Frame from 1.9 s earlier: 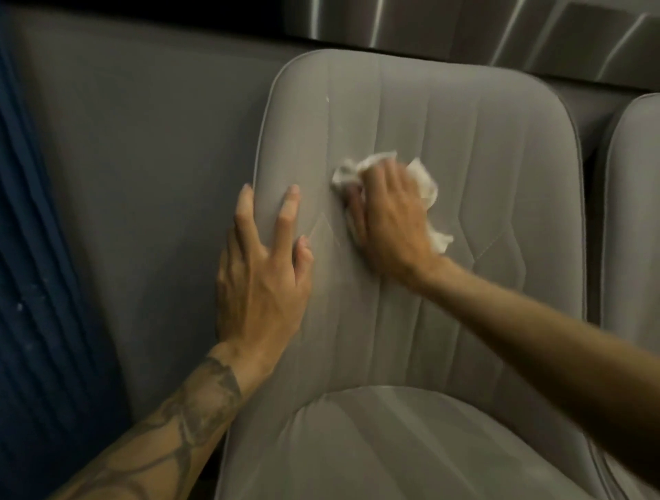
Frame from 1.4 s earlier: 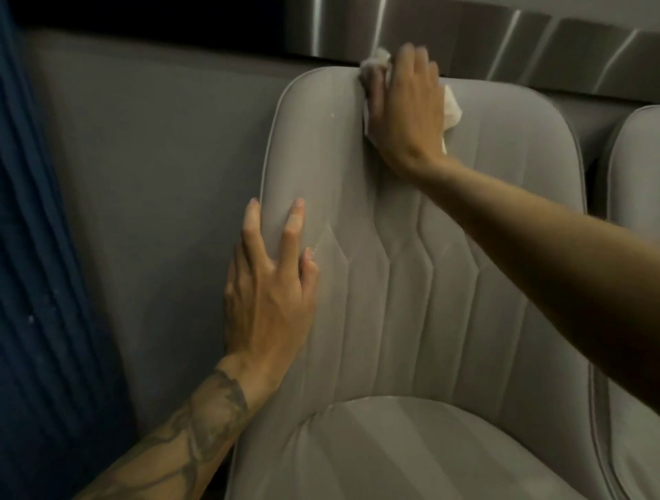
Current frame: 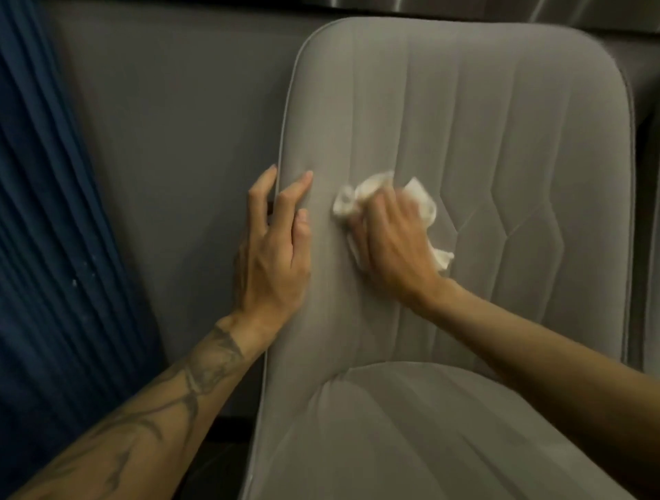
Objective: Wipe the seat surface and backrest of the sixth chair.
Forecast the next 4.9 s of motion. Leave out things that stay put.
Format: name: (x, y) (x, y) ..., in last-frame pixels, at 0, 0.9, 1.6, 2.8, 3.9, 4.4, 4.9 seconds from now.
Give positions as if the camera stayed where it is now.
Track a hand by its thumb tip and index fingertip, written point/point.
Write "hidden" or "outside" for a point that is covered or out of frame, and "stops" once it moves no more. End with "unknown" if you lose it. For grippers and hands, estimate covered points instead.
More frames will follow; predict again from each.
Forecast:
white cleaning cloth: (390, 206) (318, 191) (325, 276) outside (578, 479) (454, 389) (393, 394)
left hand: (296, 211)/(303, 176) (283, 299)/(271, 253) (262, 395)/(275, 361) (244, 469)/(255, 424) (290, 482)/(274, 432) (297, 484)/(286, 438) (279, 472)/(281, 435)
right hand: (354, 216)/(361, 213) (267, 203)/(279, 203) (273, 303)/(281, 295) outside (509, 436)/(521, 449) (406, 373)/(405, 377) (347, 398)/(341, 398)

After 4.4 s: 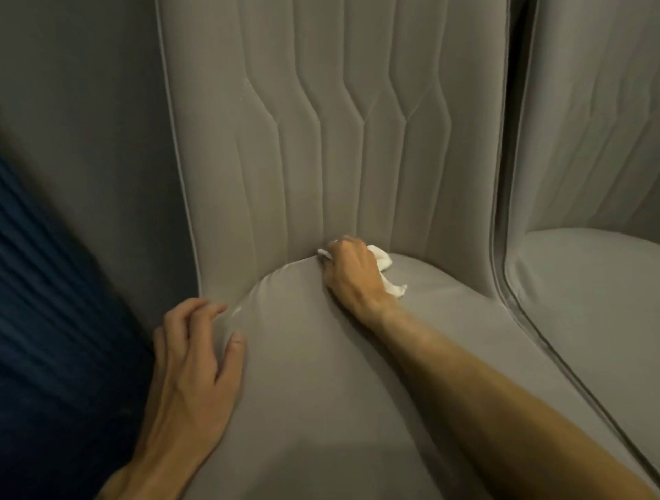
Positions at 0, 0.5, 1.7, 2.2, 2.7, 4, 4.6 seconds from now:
white cleaning cloth: (371, 264) (320, 274) (272, 322) (211, 499) outside hidden hidden
left hand: (238, 341)/(226, 314) (221, 335)/(221, 312) (193, 436)/(193, 382) outside/(121, 499) outside/(173, 478) unknown
right hand: (332, 258)/(333, 263) (281, 283)/(277, 285) (227, 340)/(221, 336) outside outside unknown

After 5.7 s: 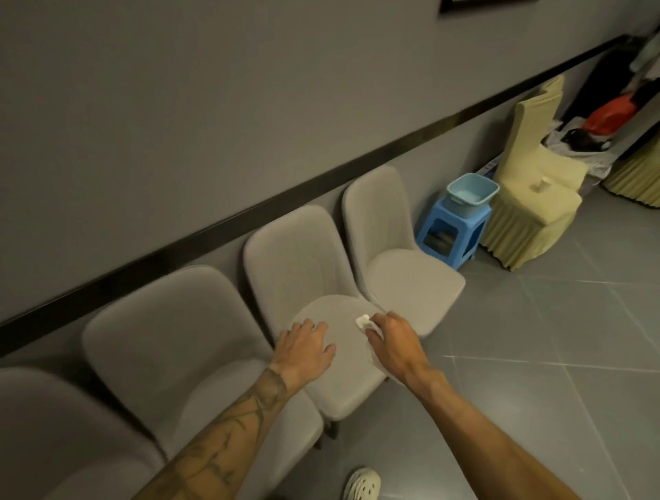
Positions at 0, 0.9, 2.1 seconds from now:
white cleaning cloth: (367, 328) (525, 204) (485, 174)
left hand: (333, 344)/(324, 326) (506, 219)/(488, 216) (480, 184)/(468, 187)
right hand: (370, 328)/(373, 331) (525, 202)/(523, 206) (484, 172)/(482, 174)

